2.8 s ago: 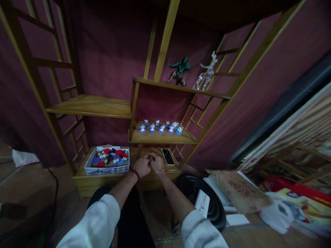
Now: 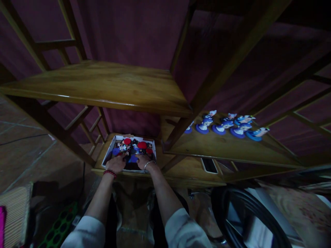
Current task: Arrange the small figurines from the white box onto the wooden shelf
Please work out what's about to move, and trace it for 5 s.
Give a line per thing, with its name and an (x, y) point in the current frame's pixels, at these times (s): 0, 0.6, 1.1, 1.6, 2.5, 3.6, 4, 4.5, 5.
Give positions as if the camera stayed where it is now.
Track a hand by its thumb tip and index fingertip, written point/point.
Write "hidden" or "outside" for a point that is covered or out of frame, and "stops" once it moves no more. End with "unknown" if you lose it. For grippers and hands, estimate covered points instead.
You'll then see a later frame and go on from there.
left hand: (125, 159)/(127, 155) (123, 156)/(125, 156) (124, 155)/(127, 153) (127, 156)/(127, 153) (127, 154)/(127, 149) (134, 156)/(137, 156) stops
right hand: (137, 162)/(134, 157) (137, 162)/(133, 157) (134, 161)/(131, 157) (134, 161)/(130, 157) (140, 153)/(138, 153) (143, 154)/(140, 151) (144, 155)/(141, 152) (145, 156)/(141, 153) (144, 158)/(140, 154)

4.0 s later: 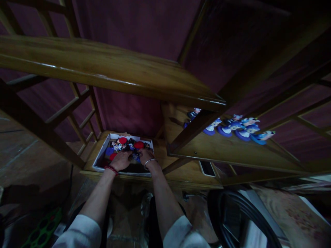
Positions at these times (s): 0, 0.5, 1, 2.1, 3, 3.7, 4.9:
small white figurine with purple base: (136, 157) (137, 157) (137, 158) (138, 158) hidden hidden (142, 152)
left hand: (130, 158)/(134, 157) (131, 159)/(135, 156) (132, 159)/(135, 157) (133, 157)/(135, 156) (130, 156)/(135, 152) (131, 154)/(136, 151) (133, 158)/(135, 158)

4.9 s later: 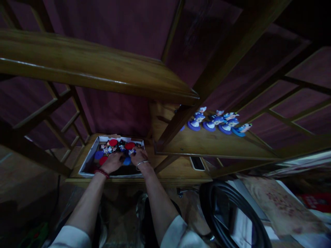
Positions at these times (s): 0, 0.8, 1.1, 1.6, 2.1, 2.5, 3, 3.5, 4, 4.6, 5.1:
left hand: (123, 159)/(126, 159) (128, 160)/(130, 155) (129, 161)/(130, 155) stops

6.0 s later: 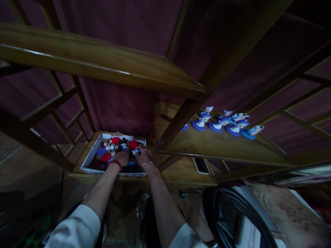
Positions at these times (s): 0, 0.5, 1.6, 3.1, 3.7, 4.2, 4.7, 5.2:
small white figurine with purple base: (137, 152) (138, 151) (135, 148) (130, 142) (131, 143) (130, 144) (128, 148) (128, 146)
left hand: (129, 157)/(130, 150) (128, 155)/(128, 152) (124, 150)/(128, 147) (124, 145)/(127, 137) (125, 146)/(127, 138) (125, 147)/(128, 141) (125, 147)/(126, 146) (125, 146)/(126, 145)
right hand: (137, 152)/(135, 148) (137, 152)/(135, 148) (132, 149)/(131, 145) (131, 144)/(131, 137) (132, 145)/(131, 138) (132, 146)/(128, 141) (131, 148)/(125, 145) (130, 148)/(125, 144)

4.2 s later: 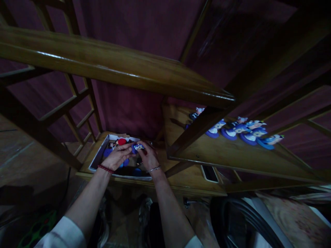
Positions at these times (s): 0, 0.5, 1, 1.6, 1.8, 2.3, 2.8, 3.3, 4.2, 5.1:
small white figurine with purple base: (138, 147) (135, 151) (136, 150) (137, 148) (138, 148) (139, 146) (136, 158) (133, 186) outside (260, 198)
left hand: (133, 150)/(135, 144) (132, 150)/(133, 149) (132, 149)/(134, 148) (133, 149)/(135, 144) (134, 149)/(136, 143) (136, 149)/(137, 141) (131, 163)/(130, 157) (119, 194)/(119, 190) outside (270, 226)/(304, 233)
right hand: (139, 149)/(136, 144) (138, 151)/(133, 148) (137, 151)/(133, 147) (139, 150)/(135, 145) (139, 149)/(136, 143) (141, 149)/(138, 143) (139, 162)/(136, 149) (136, 204)/(132, 176) outside/(227, 243) (268, 211)/(260, 179)

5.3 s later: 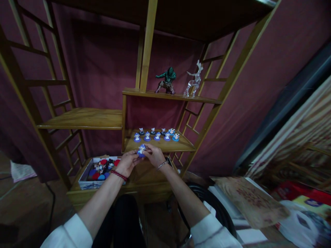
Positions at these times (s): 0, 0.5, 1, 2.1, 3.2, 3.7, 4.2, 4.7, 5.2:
small white figurine with purple base: (141, 151) (140, 143) (138, 141) stops
left hand: (140, 156)/(141, 151) (138, 149)/(139, 144) (135, 152)/(136, 146) unknown
right hand: (143, 152)/(141, 145) (142, 144)/(140, 138) (140, 143)/(138, 137) (138, 144)/(136, 138) (139, 136)/(136, 130) (138, 137)/(133, 134) unknown

